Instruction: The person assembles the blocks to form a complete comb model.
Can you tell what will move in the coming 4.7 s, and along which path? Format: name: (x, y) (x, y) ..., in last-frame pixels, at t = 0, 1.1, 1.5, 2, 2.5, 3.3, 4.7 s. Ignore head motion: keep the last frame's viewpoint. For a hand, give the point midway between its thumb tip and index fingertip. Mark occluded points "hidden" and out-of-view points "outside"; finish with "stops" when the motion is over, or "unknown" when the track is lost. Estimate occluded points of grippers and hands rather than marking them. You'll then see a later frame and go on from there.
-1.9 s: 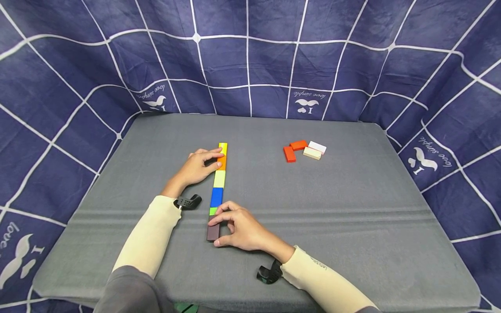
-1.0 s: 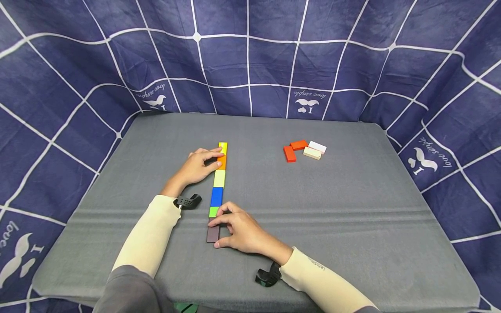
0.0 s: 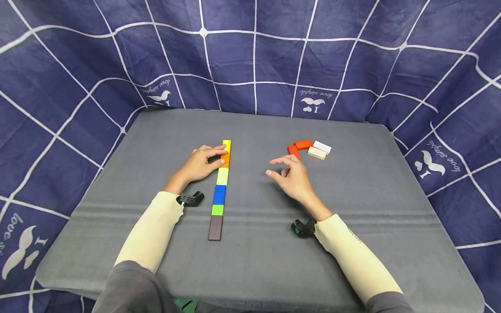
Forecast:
red block: (294, 151) (294, 153) (293, 154) (293, 152) (287, 147) (257, 144) (238, 146)
right hand: (266, 169) (292, 157) (291, 157) (292, 157) (287, 151) (257, 146) (239, 146)

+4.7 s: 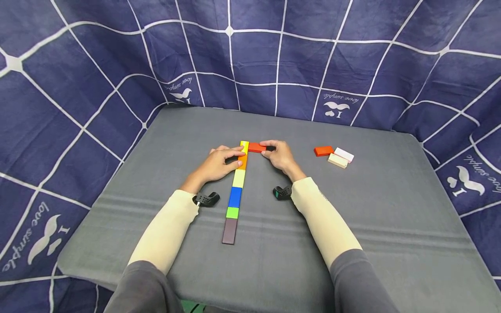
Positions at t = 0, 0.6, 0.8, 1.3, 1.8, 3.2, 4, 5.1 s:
right hand: (258, 148) (259, 148) (263, 146) (283, 138) (315, 137) (344, 162) (343, 164) (333, 160)

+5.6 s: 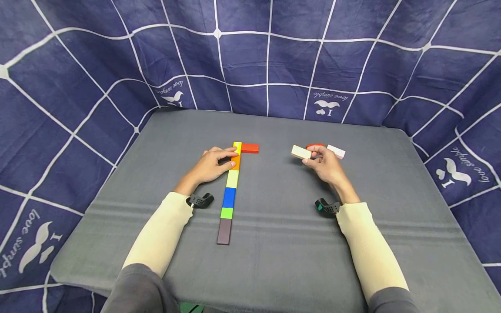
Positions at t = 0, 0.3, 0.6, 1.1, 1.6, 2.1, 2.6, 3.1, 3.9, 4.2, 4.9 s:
cream block: (301, 153) (284, 154) (271, 159) (258, 162) (253, 164) stops
right hand: (304, 156) (287, 157) (272, 161) (260, 165) (254, 166) (251, 166) (251, 166) (252, 165) (295, 144) (312, 140) (343, 142)

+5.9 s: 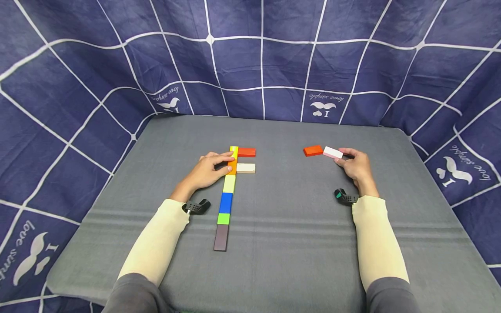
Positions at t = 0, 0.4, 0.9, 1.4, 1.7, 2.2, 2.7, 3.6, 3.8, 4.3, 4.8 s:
pinkish white block: (333, 153) (334, 152) (334, 138) (306, 135) (285, 143) (258, 166) (244, 183) stops
right hand: (337, 156) (338, 155) (339, 140) (309, 139) (288, 145) (260, 168) (246, 185) (251, 176) (260, 164) (298, 132) (313, 141)

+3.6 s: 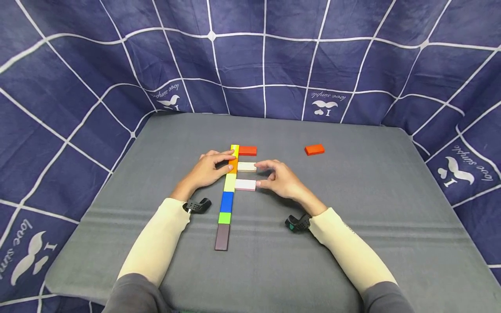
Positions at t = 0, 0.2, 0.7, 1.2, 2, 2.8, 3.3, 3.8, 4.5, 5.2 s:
orange-red block: (315, 150) (315, 150) (315, 150) (315, 150) (315, 149) (318, 148) (319, 146) (301, 154) (262, 178) (246, 196)
right hand: (252, 176) (263, 163) (301, 131) (315, 140) (318, 149) (323, 150) (324, 148) (306, 158) (265, 182) (248, 200)

